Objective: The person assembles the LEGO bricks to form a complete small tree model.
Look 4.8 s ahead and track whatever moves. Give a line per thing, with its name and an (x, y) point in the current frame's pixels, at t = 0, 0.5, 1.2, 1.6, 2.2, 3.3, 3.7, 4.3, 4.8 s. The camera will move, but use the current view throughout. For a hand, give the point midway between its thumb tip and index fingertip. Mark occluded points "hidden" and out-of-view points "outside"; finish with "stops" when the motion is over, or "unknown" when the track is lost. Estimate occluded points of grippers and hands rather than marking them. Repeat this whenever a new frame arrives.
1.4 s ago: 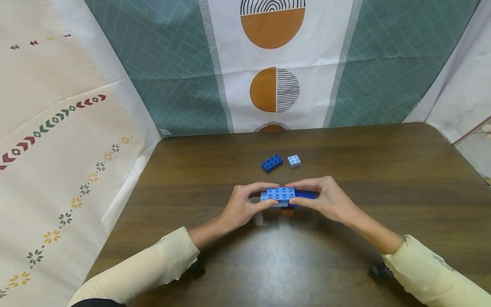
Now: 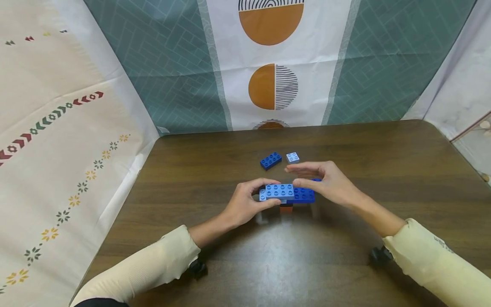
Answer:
pale blue 2x2 brick: (292, 158) (292, 158) (292, 159) (293, 159) (300, 157) (302, 188) stops
right hand: (288, 175) (293, 151) (290, 155) (291, 157) (297, 155) (298, 187) (299, 190) stops

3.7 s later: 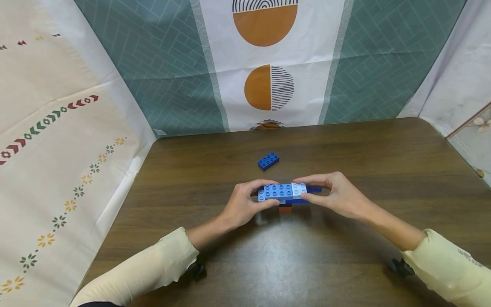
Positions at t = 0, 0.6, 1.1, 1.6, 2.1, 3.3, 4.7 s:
left hand: (277, 194) (277, 194) (276, 195) (277, 195) (277, 195) (262, 152) (265, 161)

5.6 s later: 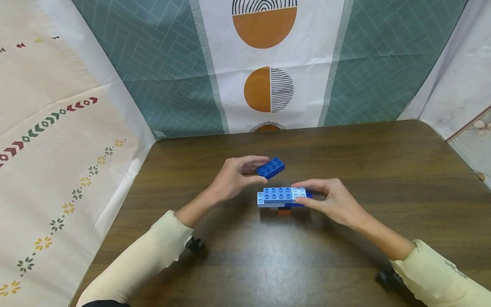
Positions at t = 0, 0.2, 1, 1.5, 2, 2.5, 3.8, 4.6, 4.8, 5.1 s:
blue 2x4 brick: (271, 168) (275, 176) (283, 188) stops
left hand: (266, 171) (269, 178) (278, 190) (278, 190) stops
right hand: (292, 194) (293, 194) (294, 193) (295, 193) (294, 193) (292, 187) (292, 190) (292, 189) (297, 181) (308, 168)

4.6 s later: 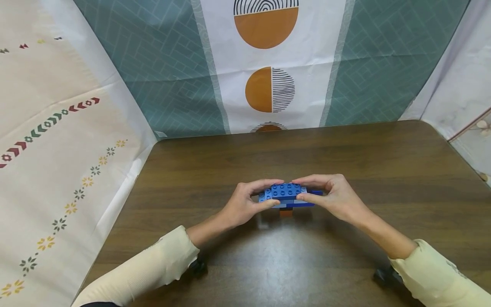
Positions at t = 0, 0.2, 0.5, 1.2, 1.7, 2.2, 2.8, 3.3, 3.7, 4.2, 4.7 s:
dark blue 2x2 brick: (317, 192) (317, 192) (317, 192) (317, 192) (316, 187) (314, 186) (303, 174) (290, 180) (286, 184) stops
right hand: (294, 189) (298, 181) (310, 168) (314, 178) (313, 185) (312, 184) (303, 173) (291, 178) (286, 182) stops

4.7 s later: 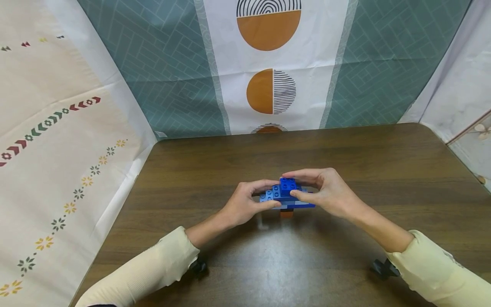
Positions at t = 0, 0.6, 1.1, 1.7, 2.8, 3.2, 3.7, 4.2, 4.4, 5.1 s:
left hand: (278, 195) (279, 195) (279, 195) (278, 195) (282, 187) (283, 188) (282, 188) (276, 195) (271, 198) (262, 203)
right hand: (285, 186) (286, 186) (286, 188) (285, 189) (289, 186) (289, 187) (290, 187) (295, 194) (299, 196) (306, 201)

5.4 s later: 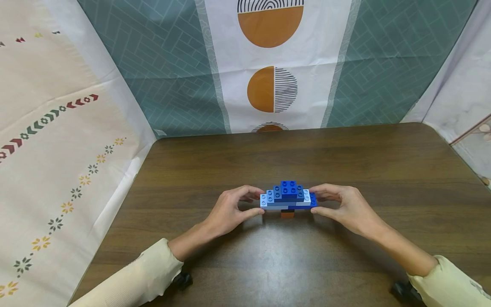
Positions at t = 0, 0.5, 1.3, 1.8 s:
LEGO tree model with orange trunk: (288, 203) (287, 196) (284, 182) (283, 181)
light blue 2x4 brick: (279, 203) (281, 193) (279, 179) (278, 177)
pale blue 2x2 brick: (306, 198) (304, 190) (297, 176) (294, 175)
blue 2x4 brick: (288, 199) (287, 186) (284, 168) (282, 169)
dark blue 2x2 brick: (288, 188) (286, 175) (283, 159) (281, 162)
left hand: (262, 204) (261, 196) (260, 183) (260, 180)
right hand: (308, 203) (309, 193) (304, 180) (300, 178)

